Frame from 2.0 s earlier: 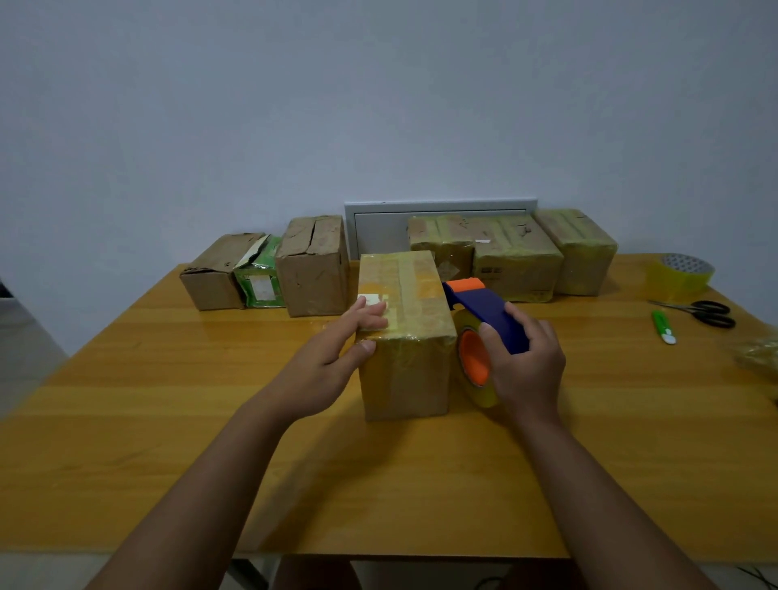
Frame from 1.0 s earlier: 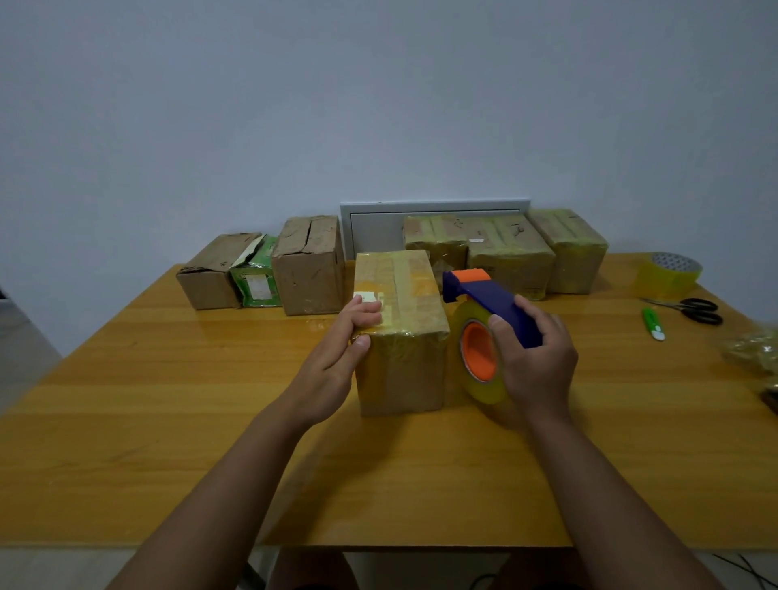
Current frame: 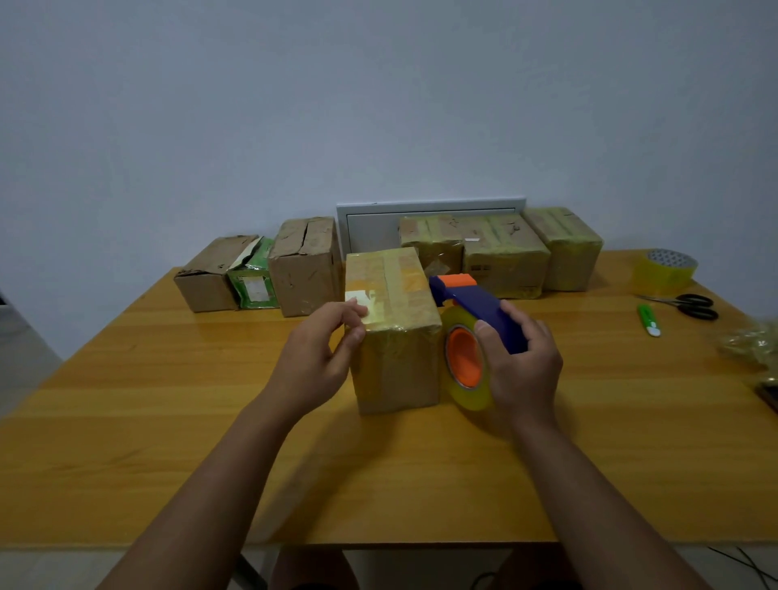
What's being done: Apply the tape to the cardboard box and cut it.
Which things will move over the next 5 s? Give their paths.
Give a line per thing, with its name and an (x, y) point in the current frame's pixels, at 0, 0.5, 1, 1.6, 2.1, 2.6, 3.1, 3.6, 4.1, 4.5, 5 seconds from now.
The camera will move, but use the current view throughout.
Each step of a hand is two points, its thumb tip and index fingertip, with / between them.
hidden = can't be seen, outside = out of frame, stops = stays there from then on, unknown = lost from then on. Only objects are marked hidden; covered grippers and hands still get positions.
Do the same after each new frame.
blue and orange tape dispenser: (474, 332) (473, 334) (497, 306) (480, 333) (468, 337) (496, 330) (499, 325) (494, 331) (488, 337) (466, 342) (498, 348)
yellow-taped cardboard box with white label: (394, 330) (394, 330) (379, 327) (379, 327) (379, 327) (379, 327) (379, 327) (379, 327) (379, 324) (366, 316) (373, 318)
left hand: (358, 331)/(362, 333) (355, 321)/(358, 332) (347, 343)/(351, 328) (396, 261)/(406, 295) (376, 290)/(385, 298) (319, 284)/(325, 292) (328, 306)/(333, 316) (329, 310)/(328, 336) (364, 333)/(346, 296) (383, 355)/(377, 312) (378, 354)/(377, 323)
right hand: (481, 323)/(505, 300) (483, 326)/(506, 301) (523, 295)/(539, 268) (528, 326)/(516, 282) (502, 332)/(492, 286) (522, 329)/(497, 280) (518, 314)/(493, 281) (512, 318)/(486, 287) (510, 324)/(487, 293) (483, 330)/(468, 299) (506, 349)/(490, 306)

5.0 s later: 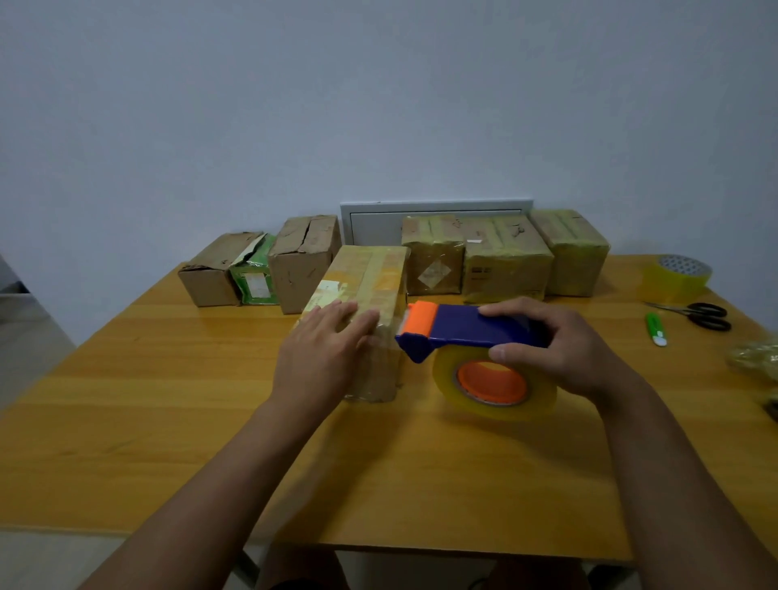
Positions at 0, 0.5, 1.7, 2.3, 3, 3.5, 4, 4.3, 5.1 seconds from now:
blue and orange tape dispenser: (483, 354) (477, 351) (497, 345) (456, 324) (448, 331) stops
yellow-taped cardboard box with white label: (360, 319) (360, 317) (357, 319) (346, 324) stops
left hand: (366, 355)/(367, 324) (361, 362)/(379, 313) (361, 326)/(364, 309) (361, 329)/(359, 316) (354, 329)/(346, 309) (332, 329)/(329, 305) (319, 331)/(330, 307) (307, 337)/(329, 308) (305, 332)/(323, 315)
right hand: (490, 355)/(477, 310) (470, 333)/(453, 311) (510, 333)/(511, 300) (450, 316)/(481, 291) (439, 333)/(471, 302) stops

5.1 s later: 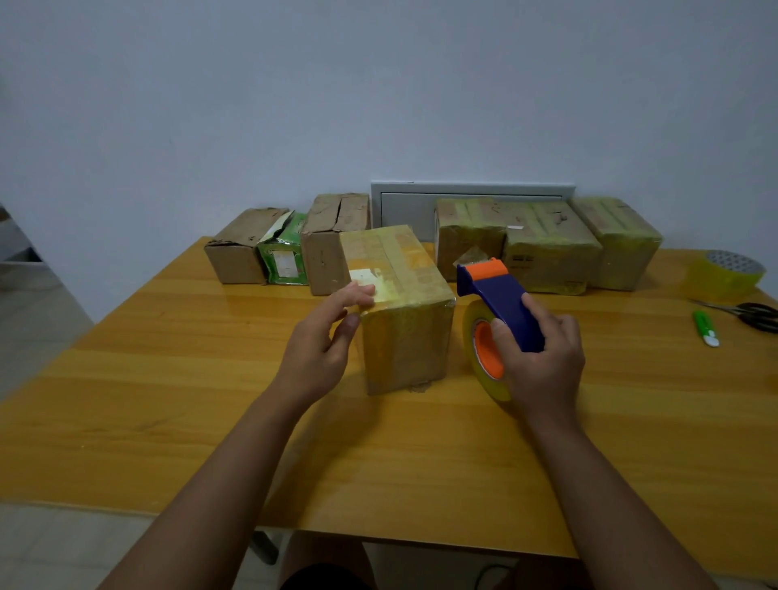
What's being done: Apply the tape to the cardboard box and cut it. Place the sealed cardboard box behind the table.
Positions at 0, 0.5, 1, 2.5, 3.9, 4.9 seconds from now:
blue and orange tape dispenser: (498, 324) (502, 323) (513, 317) (510, 316) (512, 308) (508, 310)
yellow-taped cardboard box with white label: (397, 308) (402, 307) (409, 289) (410, 292) (414, 228) (412, 212)
plain brown cardboard box with creased flaps: (328, 238) (328, 238) (328, 238) (348, 230) (339, 224) (353, 260)
left hand: (354, 317)/(373, 299) (373, 318)/(375, 302) (385, 303)/(401, 274) (333, 240)/(343, 212) (407, 241)/(406, 220) (354, 263)/(352, 241)
right hand: (493, 324)/(529, 295) (497, 325)/(532, 295) (514, 321)/(546, 293) (511, 324)/(541, 297) (508, 320)/(540, 290) (508, 315)/(534, 294)

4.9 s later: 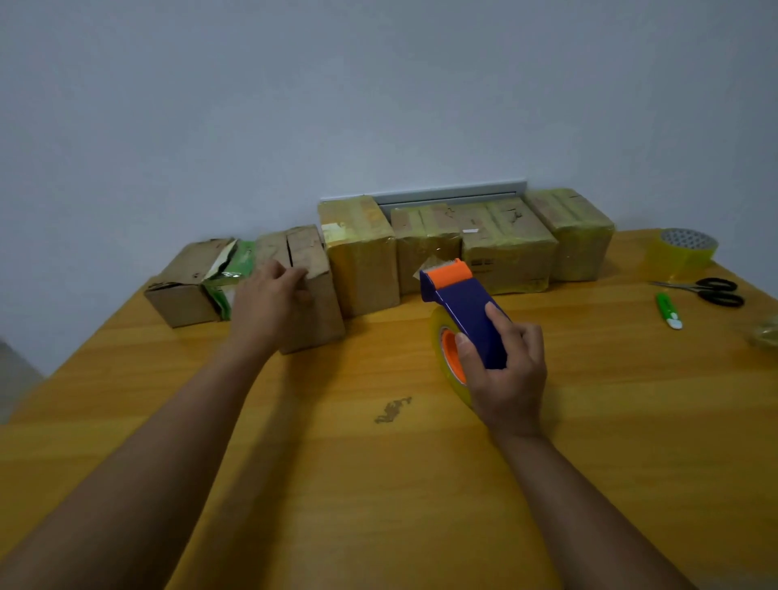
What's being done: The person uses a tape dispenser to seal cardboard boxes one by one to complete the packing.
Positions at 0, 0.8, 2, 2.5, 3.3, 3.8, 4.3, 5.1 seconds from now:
blue and orange tape dispenser: (463, 326) (513, 352) (475, 282) (423, 271) (424, 270) (423, 251) (466, 272) (450, 275)
plain brown cardboard box with creased flaps: (300, 290) (368, 413) (398, 383) (401, 374) stops
left hand: (303, 292)/(299, 268) (354, 413)/(360, 381) (358, 337)/(375, 322) (325, 235)/(343, 248) (326, 245)/(329, 243) (288, 212)/(287, 213) (273, 284)/(270, 287) (323, 347)/(311, 362)
right hand: (462, 334)/(489, 305) (513, 350)/(549, 318) (498, 262)/(495, 212) (453, 248)/(435, 204) (449, 245)/(429, 207) (439, 235)/(413, 190) (454, 239)/(427, 218) (426, 244)/(405, 224)

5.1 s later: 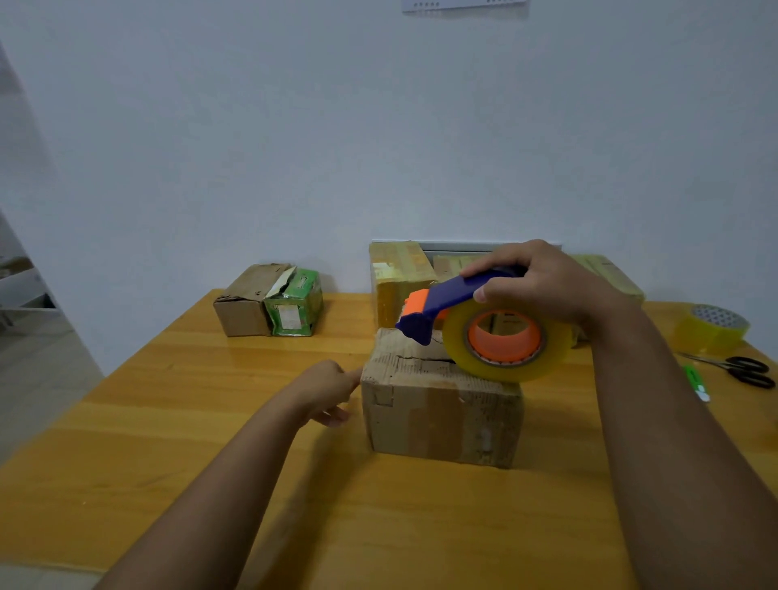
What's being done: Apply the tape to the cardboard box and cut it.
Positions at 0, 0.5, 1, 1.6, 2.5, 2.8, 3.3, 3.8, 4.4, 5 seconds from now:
blue and orange tape dispenser: (494, 320) (480, 322) (433, 318) (441, 319) (442, 319) (460, 325) (504, 358) (504, 355) (512, 364) (547, 386)
plain brown cardboard box with creased flaps: (442, 399) (432, 399) (399, 393) (405, 394) (410, 393) (409, 396) (409, 391) (416, 392) (421, 395) (423, 392)
left hand: (368, 370)/(353, 383) (401, 375)/(383, 321) (389, 357)/(380, 328) (374, 351)/(370, 319) (374, 349)/(371, 317) (372, 350)/(368, 312) (375, 347)/(376, 324) (426, 366)/(408, 316) (445, 373)/(430, 333) (443, 369)/(422, 323)
right hand: (476, 292)/(459, 275) (458, 292)/(448, 272) (412, 289)/(406, 266) (423, 284)/(412, 268) (445, 297)/(435, 267) (462, 305)/(453, 270) (517, 338)/(506, 299) (509, 333)/(503, 296) (523, 343)/(510, 304) (568, 383)/(549, 334)

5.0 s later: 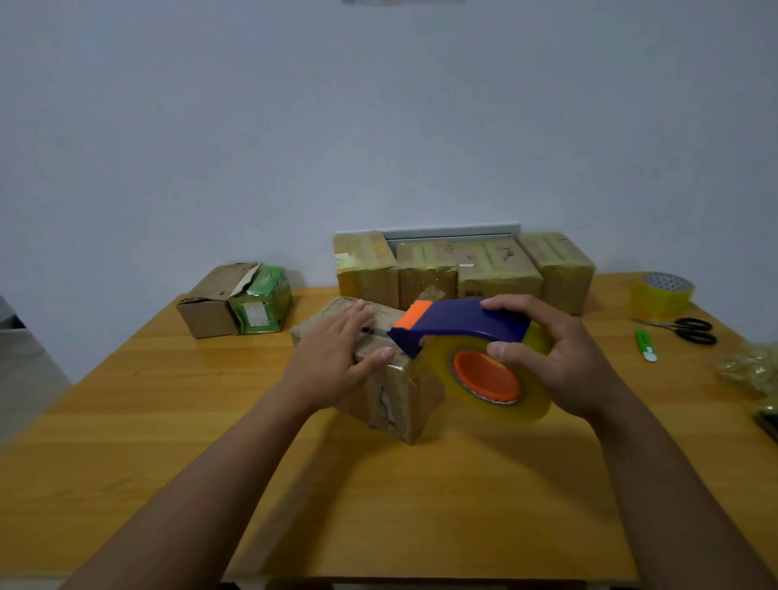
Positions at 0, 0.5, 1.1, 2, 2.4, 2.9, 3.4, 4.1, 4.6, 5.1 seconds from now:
blue and orange tape dispenser: (478, 352) (479, 358) (473, 379) (498, 402) (506, 409) (504, 426) (484, 411) (496, 425) (486, 394) (476, 397)
plain brown cardboard box with creased flaps: (372, 370) (370, 370) (368, 366) (376, 365) (376, 364) (369, 363) (364, 365) (360, 369) (355, 376) (351, 372)
left hand: (392, 347)/(376, 306) (393, 345)/(375, 322) (412, 372)/(398, 318) (419, 384)/(417, 327) (412, 369)/(423, 332) (424, 359)/(417, 337) (417, 353)/(412, 336) (393, 363)/(400, 329) (350, 400)/(362, 340) (358, 392)/(359, 356)
right hand: (494, 346)/(479, 303) (497, 349)/(484, 308) (498, 390)/(494, 341) (527, 423)/(520, 368) (538, 440)/(529, 381) (518, 441)/(509, 387) (482, 374)/(477, 344) (496, 389)/(501, 362) (487, 378)/(505, 349) (486, 396)/(495, 356)

